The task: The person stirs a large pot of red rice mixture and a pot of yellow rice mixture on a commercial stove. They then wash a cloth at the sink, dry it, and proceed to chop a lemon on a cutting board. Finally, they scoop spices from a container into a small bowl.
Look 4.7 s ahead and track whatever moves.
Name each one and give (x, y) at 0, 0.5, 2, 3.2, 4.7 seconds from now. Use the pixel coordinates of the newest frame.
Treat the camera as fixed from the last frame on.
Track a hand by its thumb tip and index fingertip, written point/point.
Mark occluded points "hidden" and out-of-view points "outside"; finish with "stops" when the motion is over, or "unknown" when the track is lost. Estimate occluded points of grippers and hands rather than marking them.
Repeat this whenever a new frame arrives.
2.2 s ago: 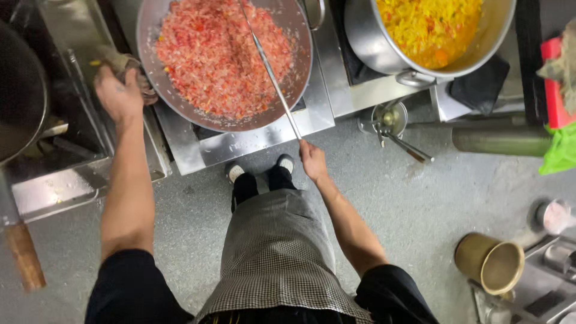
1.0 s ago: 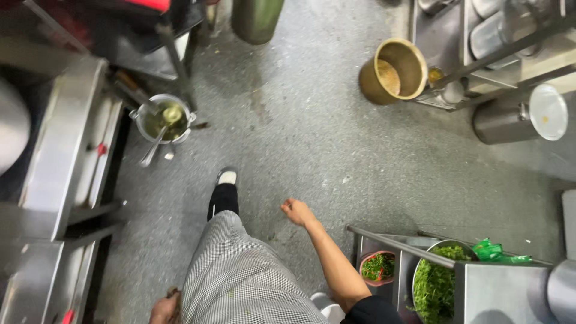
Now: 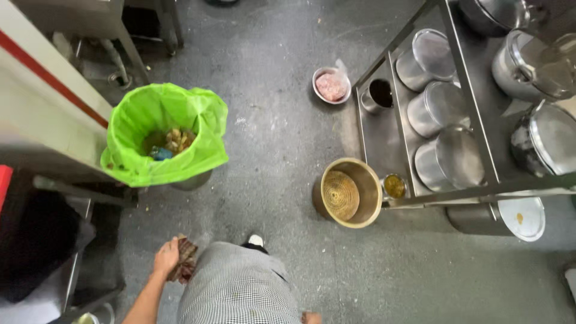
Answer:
maroon checked cloth: (184, 259) (260, 134) outside outside outside
left hand: (176, 228)/(175, 235) (252, 126)/(250, 127) outside outside outside
right hand: (302, 294)/(300, 300) (277, 136)/(277, 131) outside outside outside

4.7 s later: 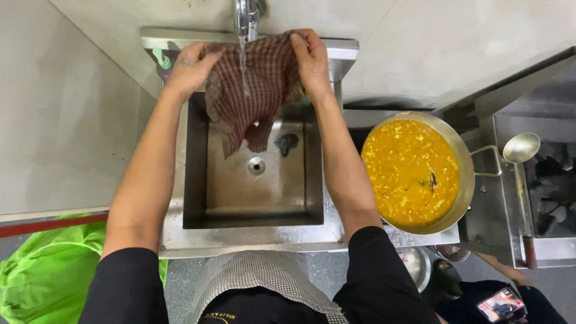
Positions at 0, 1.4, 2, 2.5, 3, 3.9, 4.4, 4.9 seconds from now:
maroon checked cloth: (252, 88) (248, 100) (237, 102) (228, 79) (244, 98) (241, 86) (242, 97) (250, 137)
chrome tap handle: (253, 20) (253, 20) (253, 20) (253, 20) (253, 20) (253, 20) (244, 22) (245, 31)
left hand: (222, 58)/(219, 60) (236, 63)/(242, 58) (255, 59)/(256, 62) (205, 51)/(211, 67) (247, 88)/(247, 72) (245, 39)/(242, 48) (239, 49)/(234, 35) (247, 131)/(250, 114)
right hand: (293, 37)/(286, 39) (253, 59)/(251, 61) (263, 55)/(266, 33) (239, 88)/(235, 75) (252, 75)/(242, 55) (220, 94)/(225, 84) (226, 117)/(229, 118) (264, 135)/(237, 137)

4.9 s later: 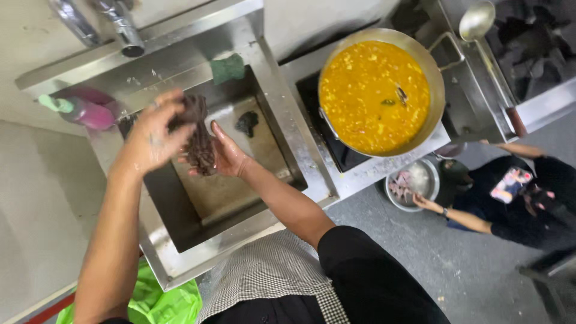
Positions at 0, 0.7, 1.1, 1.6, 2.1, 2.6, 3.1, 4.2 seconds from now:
maroon checked cloth: (197, 135) (224, 180) (220, 157) (198, 135) (218, 112) (155, 272) outside outside
left hand: (188, 132)/(182, 114) (206, 172)/(212, 163) (214, 171)/(207, 164) (208, 148)/(197, 143) (221, 196)/(201, 188) outside outside outside
right hand: (213, 126)/(188, 140) (229, 194)/(231, 193) (231, 163)/(227, 150) (209, 126)/(202, 118) (234, 116)/(241, 113) (164, 261)/(166, 251) outside outside

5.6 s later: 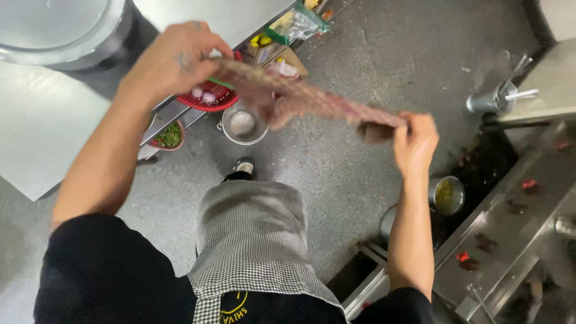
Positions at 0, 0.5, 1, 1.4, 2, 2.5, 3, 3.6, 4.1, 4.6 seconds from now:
maroon checked cloth: (301, 97) outside stops
green-handled chef's knife: (220, 83) (220, 83) (220, 91) (315, 156) (331, 236) (368, 279) outside outside outside (355, 173)
left hand: (218, 69)/(227, 59) (233, 132)/(227, 125) (190, 104)/(184, 103) (224, 75)/(214, 62) (254, 3)/outside (363, 143)/(363, 150) outside outside outside unknown
right hand: (402, 123)/(401, 116) (255, 89)/(253, 77) (222, 98)/(218, 83) (319, 183)/(324, 166) (318, 246)/(318, 244) (346, 288)/(344, 278) outside outside outside (383, 174)/(380, 171)

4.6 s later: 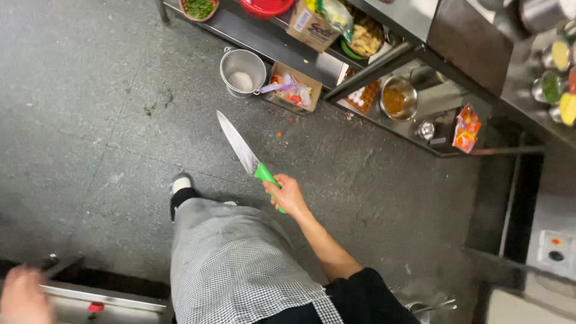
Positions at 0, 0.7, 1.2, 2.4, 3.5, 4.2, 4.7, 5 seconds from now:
green-handled chef's knife: (249, 160) (345, 213) (387, 207) (444, 56) (441, 52) (436, 80) (433, 82) (442, 74)
lemon: hidden outside outside (441, 38) (441, 39) (430, 46) (437, 43) (434, 42)
right hand: (264, 184)/(265, 184) (340, 205)/(339, 214) (385, 203)/(379, 206) (446, 80)/(447, 79) (443, 68)/(446, 68) (441, 98)/(443, 97) (439, 100)/(440, 98) (449, 93)/(448, 93)

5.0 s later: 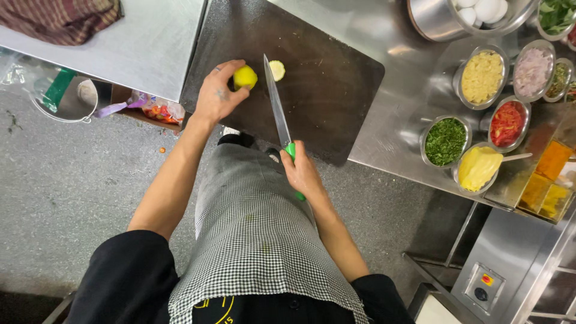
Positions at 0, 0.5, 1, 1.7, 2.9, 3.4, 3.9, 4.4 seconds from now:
green-handled chef's knife: (280, 117) (273, 115) (272, 115) (259, 88) (259, 114) (254, 107) (255, 104) (260, 103)
lemon: (245, 77) (246, 76) (247, 76) (244, 79) (237, 88) stops
left hand: (248, 87)/(242, 62) (251, 85)/(241, 65) (255, 86)/(243, 64) (253, 88)/(240, 66) (245, 95)/(232, 77) stops
right hand: (283, 152)/(291, 145) (276, 151)/(287, 141) (276, 149)/(285, 142) (265, 122)/(275, 118) (272, 153)/(280, 137) (268, 146)/(276, 133) (267, 139)/(274, 132) (268, 136)/(276, 130)

